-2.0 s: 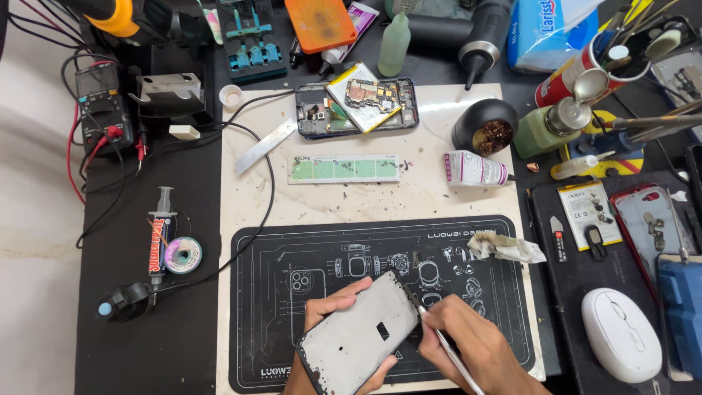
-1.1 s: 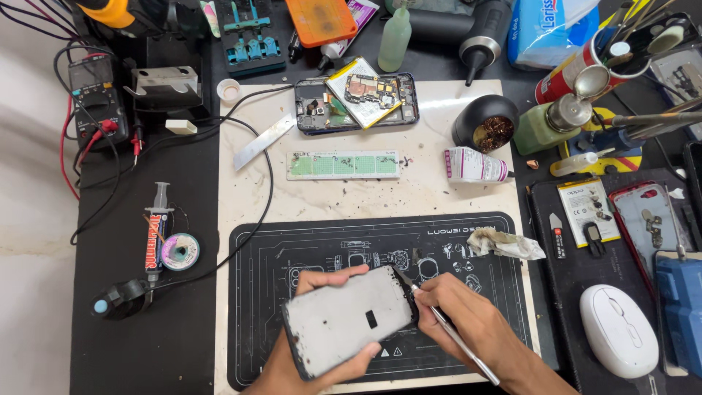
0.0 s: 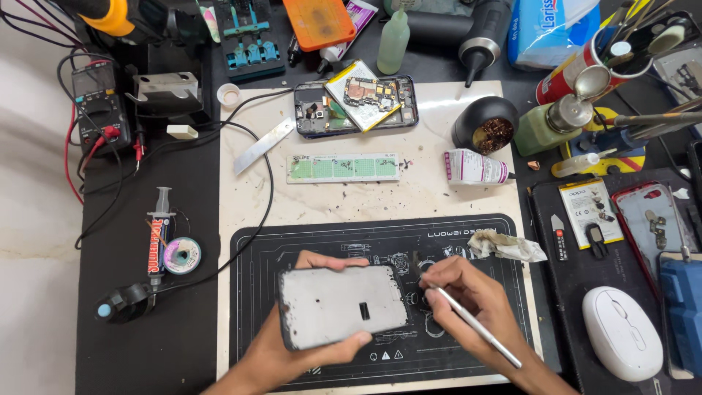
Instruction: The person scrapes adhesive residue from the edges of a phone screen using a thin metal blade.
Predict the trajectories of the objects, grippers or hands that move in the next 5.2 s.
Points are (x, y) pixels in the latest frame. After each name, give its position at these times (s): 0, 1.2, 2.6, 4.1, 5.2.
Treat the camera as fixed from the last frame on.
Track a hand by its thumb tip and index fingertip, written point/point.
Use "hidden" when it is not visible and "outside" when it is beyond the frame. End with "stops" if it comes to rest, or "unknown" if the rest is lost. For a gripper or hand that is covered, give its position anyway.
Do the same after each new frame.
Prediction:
grey phone screen panel with black edges: (342, 304) (339, 245) (336, 263) (331, 251) (331, 247)
silver-handled metal blade: (468, 319) (436, 332) stops
left hand: (365, 344)/(341, 274) (360, 261)/(358, 262) (359, 274)/(356, 267) (351, 257)/(352, 259) (349, 256)/(349, 257)
right hand: (430, 298)/(430, 288) (408, 307)/(417, 295) stops

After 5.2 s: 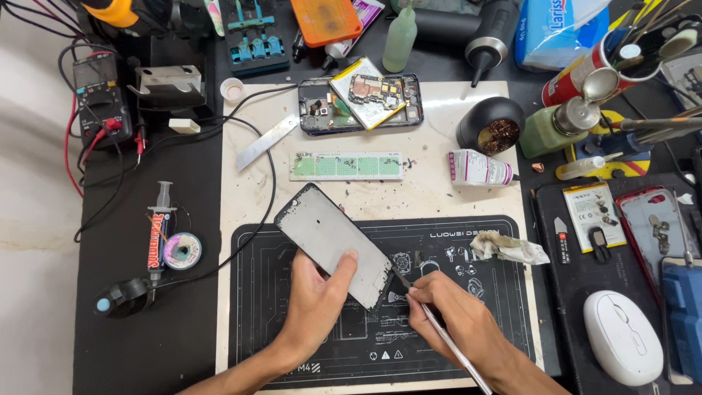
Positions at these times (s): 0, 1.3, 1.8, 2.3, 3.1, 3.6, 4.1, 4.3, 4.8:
grey phone screen panel with black edges: (333, 245) (339, 257) (348, 275) (349, 272) (335, 244) (349, 268) (346, 263) (341, 250) (341, 253)
left hand: (352, 254)/(351, 255) (363, 271)/(364, 272) (372, 285)/(373, 265) (370, 284)/(365, 257) (356, 254)/(358, 262) (373, 281)/(371, 266) (367, 280)/(358, 251) (363, 266)/(366, 275) (364, 268)/(365, 269)

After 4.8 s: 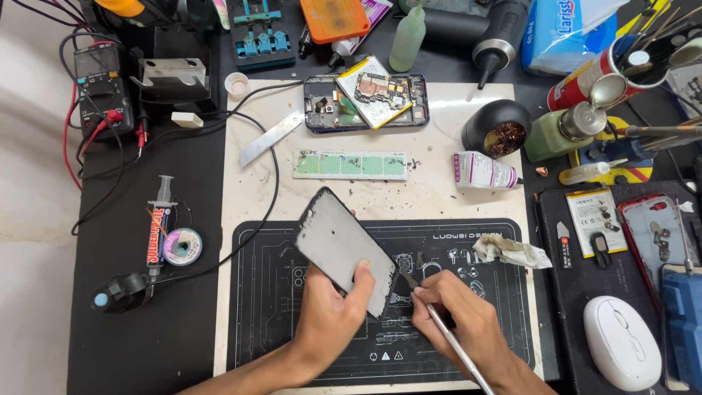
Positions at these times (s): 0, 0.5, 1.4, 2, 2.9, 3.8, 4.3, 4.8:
grey phone screen panel with black edges: (346, 251) (343, 246) (340, 237) (338, 237) (354, 250) (352, 267) stops
silver-handled metal blade: (448, 334) (439, 335) (444, 330) (438, 327) (447, 348) (467, 347) stops
left hand: (368, 266)/(369, 268) (367, 260)/(368, 268) (357, 246)/(362, 248) (357, 245)/(360, 248) (364, 267)/(336, 216) (368, 303)/(386, 278) stops
right hand: (414, 303)/(424, 292) (409, 301)/(423, 301) (412, 303)/(418, 290) (407, 303)/(415, 296) (416, 323)/(428, 316) (430, 321)/(438, 306) (429, 321)/(434, 305) (427, 320)/(433, 302)

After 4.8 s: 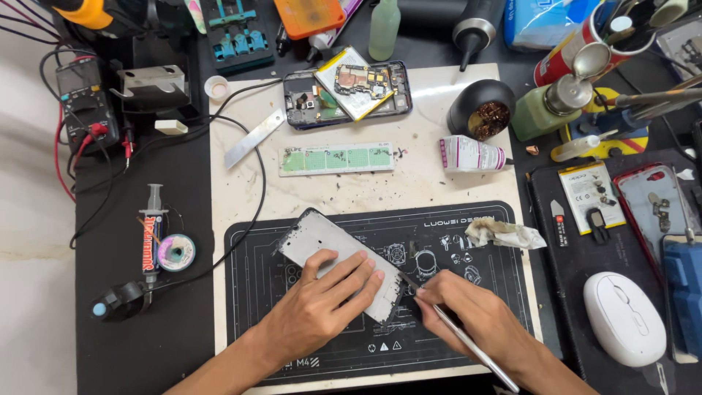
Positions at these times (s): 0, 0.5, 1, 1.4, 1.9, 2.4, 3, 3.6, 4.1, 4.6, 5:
left hand: (361, 300)/(377, 274) (362, 297)/(378, 275) (359, 299)/(377, 277) (361, 298)/(377, 274) (365, 300)/(378, 276) (363, 296)/(379, 272) (357, 299)/(373, 273) (375, 306)/(383, 280) (360, 299)/(375, 278) (366, 302)/(378, 280) (369, 309)/(380, 282)
right hand: (420, 311)/(425, 293) (422, 311)/(430, 296) (421, 306)/(429, 298) (417, 308)/(423, 293) (430, 306)/(435, 296) (428, 310)/(432, 293) (429, 307)/(439, 299) (419, 315)/(427, 299) (428, 309)/(439, 299) (423, 313)/(427, 297) (422, 319)/(429, 304)

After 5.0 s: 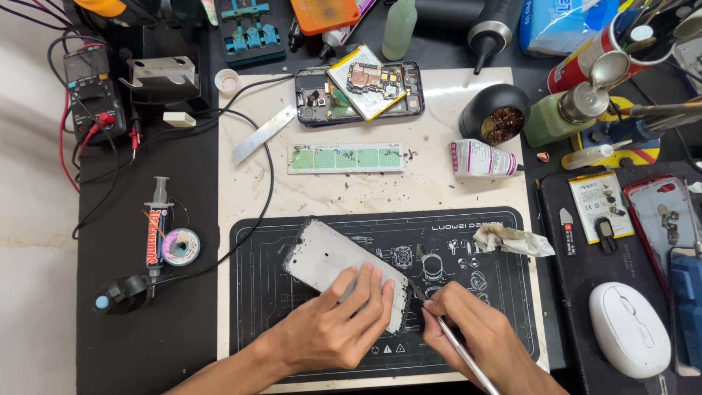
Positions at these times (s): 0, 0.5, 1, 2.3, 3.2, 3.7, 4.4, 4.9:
silver-handled metal blade: (454, 341) (467, 332) (463, 336) (455, 334) (452, 332) (438, 322) (472, 318) (488, 348)
left hand: (374, 311)/(386, 284) (366, 300)/(383, 278) (365, 298)/(381, 279) stops
right hand: (427, 322)/(435, 308) (431, 311)/(437, 296) (428, 316)/(436, 304) (416, 307)/(427, 303) (414, 304)/(428, 304) (410, 303)/(419, 295) (436, 296)/(442, 281) (451, 320)/(455, 307)

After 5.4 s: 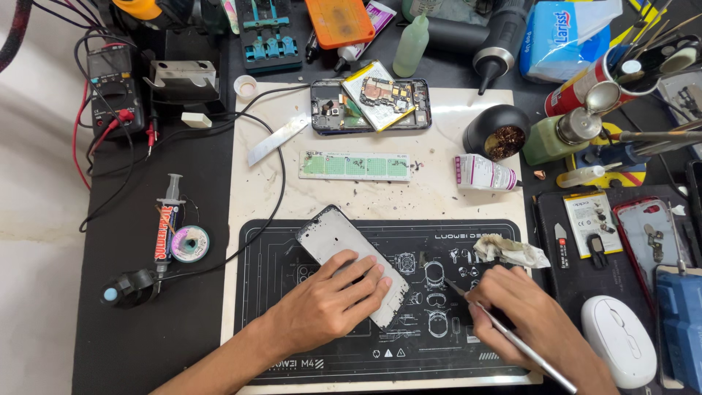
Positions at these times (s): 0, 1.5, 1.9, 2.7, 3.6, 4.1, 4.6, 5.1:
silver-handled metal blade: (510, 335) (455, 322) (452, 316) (461, 321) (457, 333) (450, 329) (442, 323) (441, 325)
right hand: (479, 314)/(483, 305) (420, 306)/(422, 285) (418, 304)/(420, 281) (424, 301)/(427, 289) (426, 318)/(434, 305) (417, 312)/(425, 300) (415, 310)/(423, 298) (414, 308)/(420, 297)

